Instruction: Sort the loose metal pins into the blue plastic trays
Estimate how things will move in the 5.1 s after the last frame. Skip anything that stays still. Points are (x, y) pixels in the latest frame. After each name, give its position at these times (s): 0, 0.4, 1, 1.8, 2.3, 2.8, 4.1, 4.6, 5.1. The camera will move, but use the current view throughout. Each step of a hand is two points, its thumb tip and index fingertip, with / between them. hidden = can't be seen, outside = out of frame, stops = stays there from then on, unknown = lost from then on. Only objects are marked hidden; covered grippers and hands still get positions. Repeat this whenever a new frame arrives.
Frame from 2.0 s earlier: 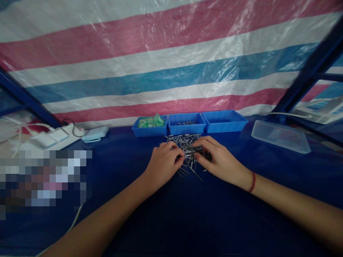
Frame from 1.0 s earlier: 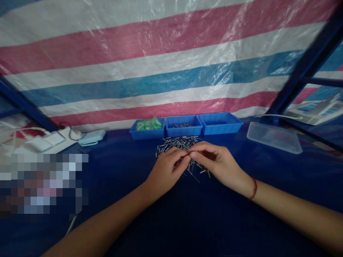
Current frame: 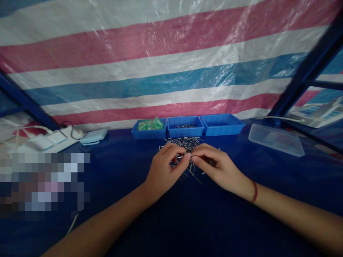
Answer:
thin metal pin: (190, 153) (188, 116) hidden hidden hidden hidden hidden hidden hidden
left hand: (188, 155)/(187, 158) (183, 155)/(184, 150) (181, 156)/(186, 153) (195, 158)/(192, 159) (196, 151)/(197, 149) (196, 150)/(198, 148) (187, 145)/(190, 140) (188, 153)/(193, 151) (176, 144)/(181, 143)
right hand: (192, 159)/(189, 162) (188, 120)/(188, 126) (210, 136)/(206, 138) (205, 145)/(200, 144) (200, 151)/(199, 157) (198, 149)/(198, 156) (205, 127)/(203, 129) (211, 137)/(208, 135) (212, 145)/(208, 145)

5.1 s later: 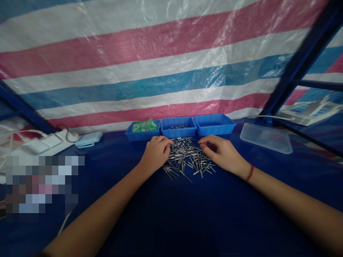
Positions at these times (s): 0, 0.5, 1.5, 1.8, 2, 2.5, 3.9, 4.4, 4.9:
thin metal pin: hidden hidden hidden hidden hidden (193, 149) (189, 140) hidden hidden
left hand: (168, 145)/(174, 144) (169, 144)/(172, 143) (175, 149)/(172, 150) (173, 151)/(171, 151) (169, 146)/(168, 149) (192, 154)/(194, 154) (177, 141)/(173, 134) (167, 147)/(171, 147) (170, 153)/(170, 154)
right hand: (202, 146)/(199, 145) (200, 149)/(196, 149) (198, 151)/(195, 151) (199, 150)/(194, 151) (199, 151)/(195, 152) (195, 151)/(191, 151) (194, 144)/(190, 147) (190, 130)/(189, 132) (192, 145)/(189, 145)

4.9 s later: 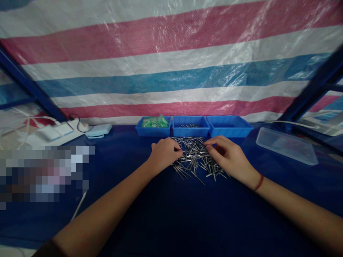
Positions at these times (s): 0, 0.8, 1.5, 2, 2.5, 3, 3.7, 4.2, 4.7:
thin metal pin: hidden hidden hidden hidden hidden (200, 147) (203, 148) (204, 147) (209, 156)
left hand: (181, 151)/(181, 152) (181, 149)/(180, 152) (185, 152)/(184, 154) (189, 156)/(188, 157) (189, 146)/(188, 148) (202, 151)/(200, 143) (200, 149)/(201, 146) (199, 148)/(201, 145) (204, 154)/(208, 158)
right hand: (207, 146)/(203, 145) (204, 151)/(199, 151) (204, 151)/(199, 152) (203, 152)/(199, 152) (203, 152)/(200, 153) (204, 153)/(200, 154) (203, 152)/(201, 158) (206, 152)/(205, 147) (213, 160)/(215, 160)

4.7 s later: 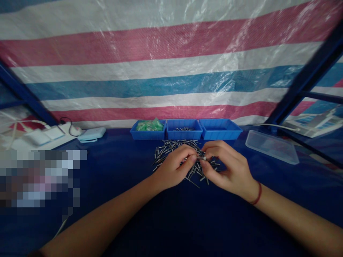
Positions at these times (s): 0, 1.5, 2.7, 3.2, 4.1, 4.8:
thin metal pin: hidden hidden hidden (170, 197) (194, 190) (194, 190)
left hand: (196, 156)/(200, 160) (180, 161)/(179, 163) (180, 154)/(180, 156) (191, 152)/(191, 151) (189, 150)/(189, 148) (178, 151)/(184, 151)
right hand: (204, 162)/(205, 161) (198, 151)/(195, 146) (194, 155)/(191, 153) (194, 153)/(192, 152) (194, 151)/(192, 150) (192, 130)/(193, 129)

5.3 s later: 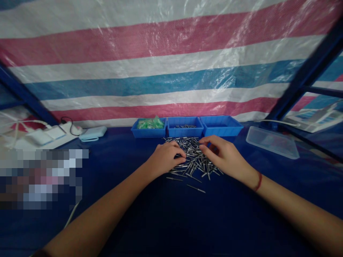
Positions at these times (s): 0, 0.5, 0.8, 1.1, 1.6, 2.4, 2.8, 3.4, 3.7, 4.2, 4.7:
thin metal pin: hidden (192, 155) (195, 151) (196, 149) (196, 147) (194, 148) (194, 115) hidden hidden hidden hidden
left hand: (186, 159)/(187, 158) (189, 154)/(188, 155) (196, 155)/(194, 143) (195, 151)/(194, 152) (193, 150)/(195, 149) (191, 149)/(196, 150) (176, 144)/(185, 137) (212, 181)/(210, 173) (236, 227)/(225, 221) (191, 153)/(189, 156) (174, 144)/(173, 146)
right hand: (201, 146)/(199, 144) (196, 158)/(192, 159) (198, 153)/(195, 157) (197, 152)/(192, 155) (199, 150)/(198, 150) (198, 152)/(195, 151) (194, 116)/(193, 117) (211, 140)/(207, 140) (206, 144)/(203, 145) (197, 155)/(192, 146) (203, 147)/(200, 143)

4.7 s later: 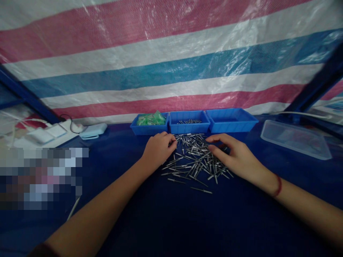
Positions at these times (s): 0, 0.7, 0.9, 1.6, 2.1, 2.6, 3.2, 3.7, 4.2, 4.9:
thin metal pin: hidden hidden hidden hidden hidden (202, 148) (204, 152) (205, 150) (205, 149) (203, 119)
left hand: (176, 142)/(175, 144) (174, 144)/(174, 146) (175, 143)/(175, 146) (177, 144)/(176, 147) (179, 140)/(179, 141) (199, 146)/(202, 148) (205, 155)/(204, 156) (202, 152)/(205, 148) (201, 152)/(205, 148) (166, 124)/(169, 122)
right hand: (209, 146)/(206, 141) (210, 146)/(206, 142) (210, 145)/(206, 142) (209, 146)/(206, 144) (209, 147)/(205, 144) (202, 156)/(195, 155) (202, 158)/(200, 162) (204, 154)/(203, 154) (208, 155)/(209, 149) (205, 120)/(205, 119)

